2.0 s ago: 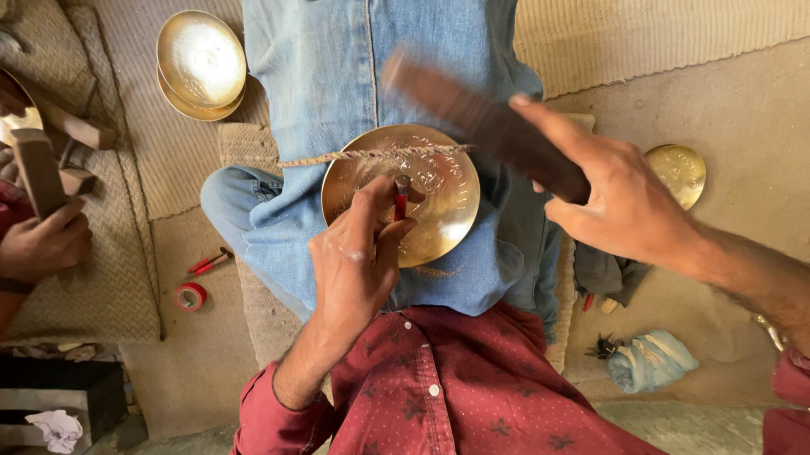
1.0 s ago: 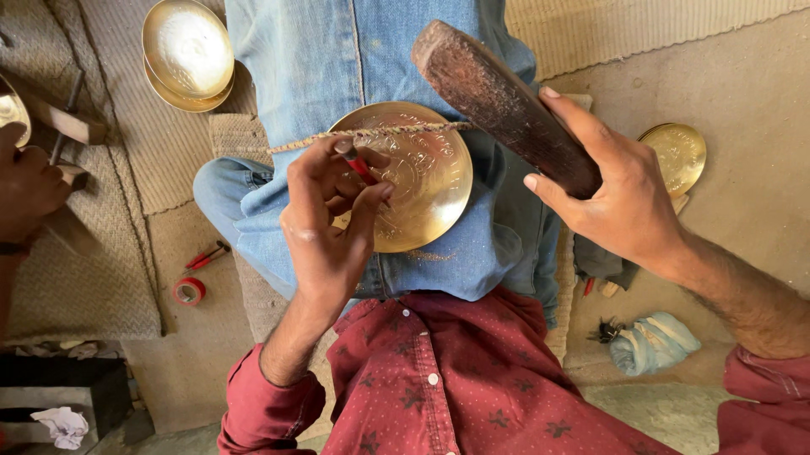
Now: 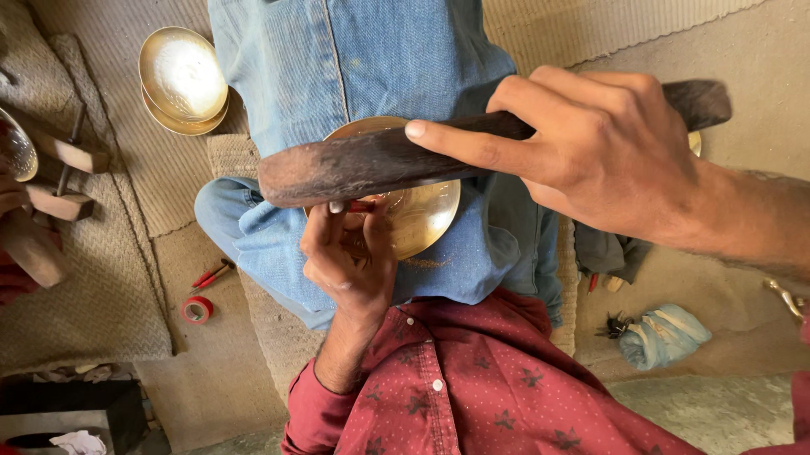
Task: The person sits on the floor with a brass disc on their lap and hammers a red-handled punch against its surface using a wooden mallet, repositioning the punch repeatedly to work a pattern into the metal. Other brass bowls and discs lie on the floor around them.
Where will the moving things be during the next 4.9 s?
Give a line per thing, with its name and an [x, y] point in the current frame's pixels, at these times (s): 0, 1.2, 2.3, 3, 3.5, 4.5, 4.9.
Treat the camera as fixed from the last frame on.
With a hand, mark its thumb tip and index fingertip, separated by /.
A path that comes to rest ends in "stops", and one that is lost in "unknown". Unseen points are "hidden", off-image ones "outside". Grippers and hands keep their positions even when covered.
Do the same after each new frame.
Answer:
dark wooden mallet: [468, 147] [485, 141] [422, 115] [486, 138] [446, 106] [462, 137] [476, 140]
red-handled metal punch: [357, 206] [368, 204] [364, 202] [373, 200] [371, 193] stops
left hand: [374, 206]/[327, 198] [376, 202]/[336, 192] [375, 204]/[336, 196] [378, 203]/[348, 184] [381, 203]/[351, 184] [383, 206]/[357, 180] [385, 202]/[357, 173]
right hand: [529, 130]/[420, 124] [547, 137]/[408, 94] [522, 129]/[417, 87] [546, 134]/[432, 84] [538, 147]/[435, 83] [556, 148]/[447, 89] [551, 147]/[456, 94]

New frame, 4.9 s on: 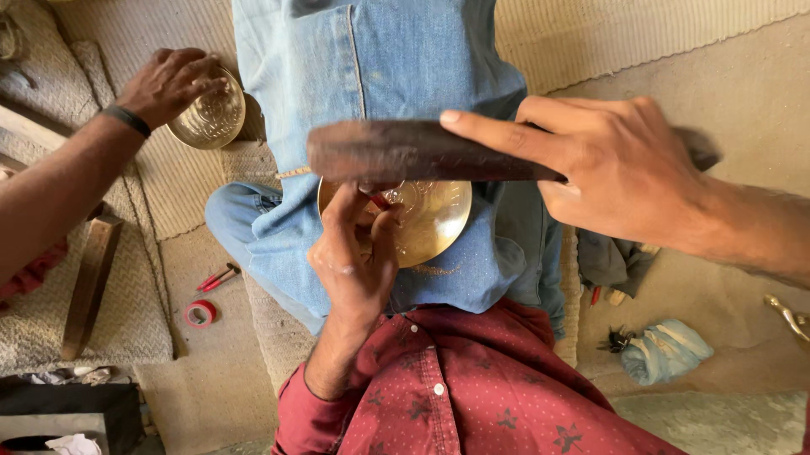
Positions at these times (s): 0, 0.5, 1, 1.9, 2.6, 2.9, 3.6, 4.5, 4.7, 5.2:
dark wooden mallet: [481, 152] [603, 88] [499, 166] [508, 132] [500, 147] [503, 145] [496, 148] [498, 154] [496, 154] [449, 145]
red-handled metal punch: [380, 200] [402, 194] [402, 200] [407, 196] [378, 216] stops
left hand: [389, 210]/[364, 182] [403, 213]/[391, 177] [405, 214]/[394, 180] [399, 214]/[397, 179] [397, 220]/[357, 201] stops
right hand: [554, 161]/[463, 107] [548, 176]/[571, 92] [548, 181]/[511, 114] [556, 167]/[518, 112] [578, 161]/[500, 115] [574, 145]/[489, 110] [558, 134]/[461, 106] [550, 161]/[421, 109] stops

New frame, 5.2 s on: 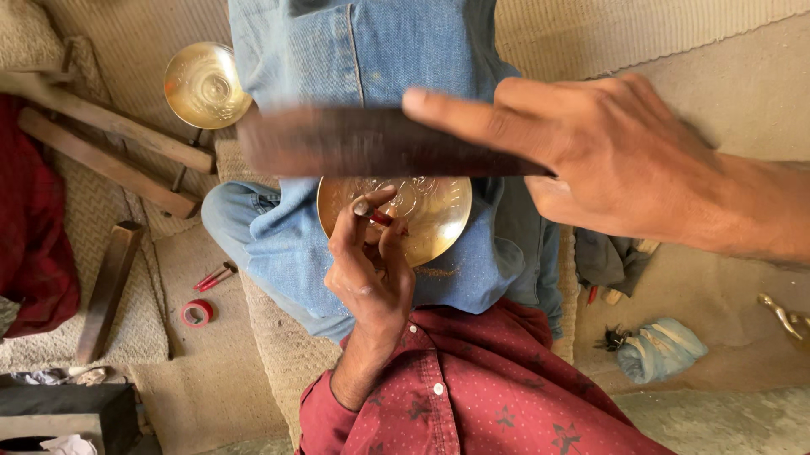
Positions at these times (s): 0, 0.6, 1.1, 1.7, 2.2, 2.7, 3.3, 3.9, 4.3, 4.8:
dark wooden mallet: [449, 144] [495, 159] [580, 170] [704, 175] [517, 191] [549, 134] [545, 143] [608, 122] [575, 126] [564, 121]
red-handled metal punch: [377, 216] [373, 220] [422, 207] [439, 206] [431, 202] [435, 202] [438, 203] [441, 206] [435, 198] [438, 198]
left hand: [384, 221]/[353, 202] [384, 224]/[344, 208] [427, 231]/[413, 183] [428, 235]/[435, 183] [428, 231]/[426, 187] [431, 231]/[426, 189] [431, 231]/[429, 190] [432, 230]/[438, 188] [435, 225]/[431, 180] [438, 225]/[426, 192]
right hand: [548, 162]/[418, 109] [554, 158]/[435, 114] [511, 207]/[536, 186] [582, 215]/[670, 151] [557, 225]/[565, 149] [559, 218]/[556, 133] [563, 219]/[561, 129] [585, 193]/[635, 116] [568, 212]/[584, 128] [568, 213]/[571, 121]

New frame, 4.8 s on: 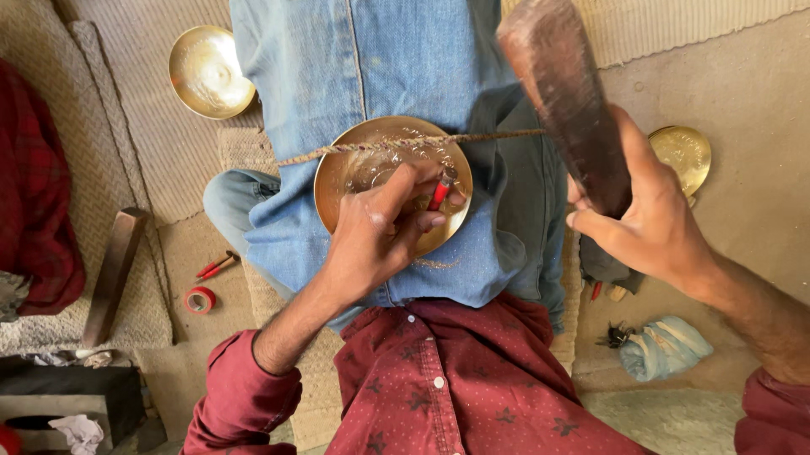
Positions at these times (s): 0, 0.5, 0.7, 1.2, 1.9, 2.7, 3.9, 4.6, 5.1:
dark wooden mallet: [572, 114] [538, 167] [543, 161] [559, 136] [576, 98] [584, 98] [601, 97] [529, 150] [560, 114]
left hand: [440, 218]/[429, 184] [440, 217]/[436, 177] [441, 220]/[438, 175] [442, 219]/[438, 180] [443, 214]/[434, 168] [445, 216]/[439, 170] [449, 215]/[447, 178] [446, 211]/[441, 166] [449, 212]/[445, 167]
right hand: [574, 208]/[580, 114] [577, 211]/[584, 120] [584, 209]/[591, 119] [575, 193]/[625, 107] [571, 196]/[568, 102] [577, 195]/[575, 99] [585, 180]/[606, 115] [590, 193]/[560, 104] [582, 205]/[560, 108]

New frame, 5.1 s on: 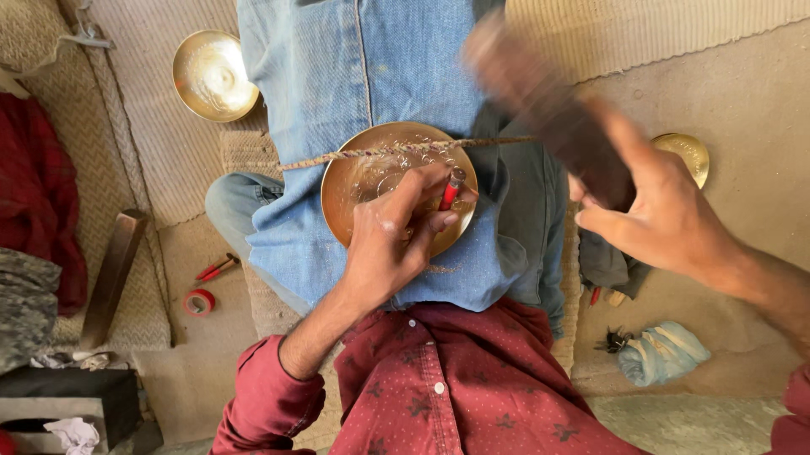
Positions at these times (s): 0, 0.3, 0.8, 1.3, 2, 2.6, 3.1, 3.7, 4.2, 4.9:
dark wooden mallet: [559, 120] [536, 170] [549, 132] [533, 131] [541, 133] [669, 149] [622, 123] [541, 87] [539, 122] [519, 148]
red-handled metal punch: [452, 191] [450, 197] [458, 197] [454, 189] [455, 190] [327, 202] [263, 200] [356, 198] [414, 183] [420, 178]
left hand: [449, 215]/[446, 171] [450, 217]/[446, 174] [456, 215]/[454, 177] [456, 210]/[448, 169] [456, 212]/[449, 172] [354, 210]/[312, 191] [287, 199]/[242, 190] [376, 202]/[338, 180] [424, 192]/[408, 164] [430, 191]/[415, 157]
right hand: [581, 210]/[559, 115] [583, 197]/[559, 118] [589, 184]/[602, 96] [579, 187]/[577, 95] [588, 194]/[575, 100] [560, 193]/[617, 146] [530, 190]/[549, 163] [502, 181]/[538, 141] [545, 195]/[588, 105] [570, 164]/[557, 93]

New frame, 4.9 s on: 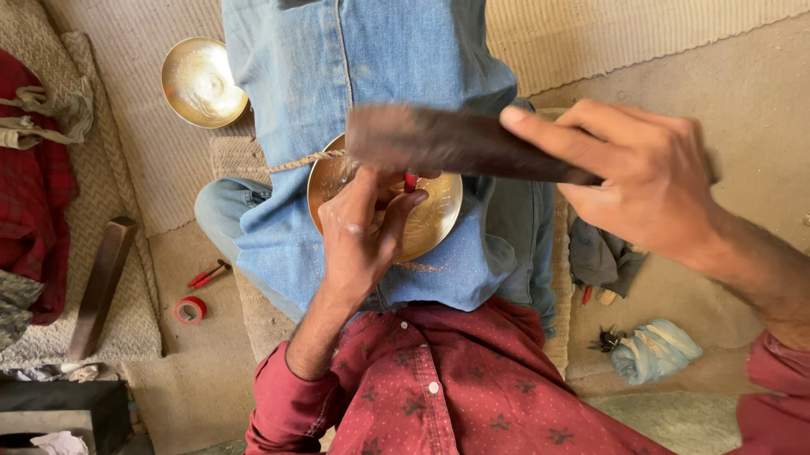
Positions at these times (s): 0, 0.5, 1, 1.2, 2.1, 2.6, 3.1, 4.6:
dark wooden mallet: [506, 149] [531, 86] [521, 149] [520, 145] [488, 128] [477, 83] [463, 104] [482, 145]
red-handled metal punch: [410, 181] [415, 180] [415, 180] [416, 179] [328, 196] [320, 149] [320, 141] [378, 213]
left hand: [420, 194]/[404, 160] [420, 193]/[409, 157] [421, 191]/[411, 159] [423, 192]/[411, 162] [349, 197]/[311, 180] [315, 164]/[310, 129] [314, 158]/[315, 124] [388, 225]/[362, 196]
right hand: [557, 164]/[541, 95] [562, 172]/[538, 82] [573, 166]/[536, 91] [582, 165]/[532, 97] [518, 172]/[531, 87] [475, 169]/[512, 77] [468, 190]/[510, 91] [511, 209]/[518, 123]

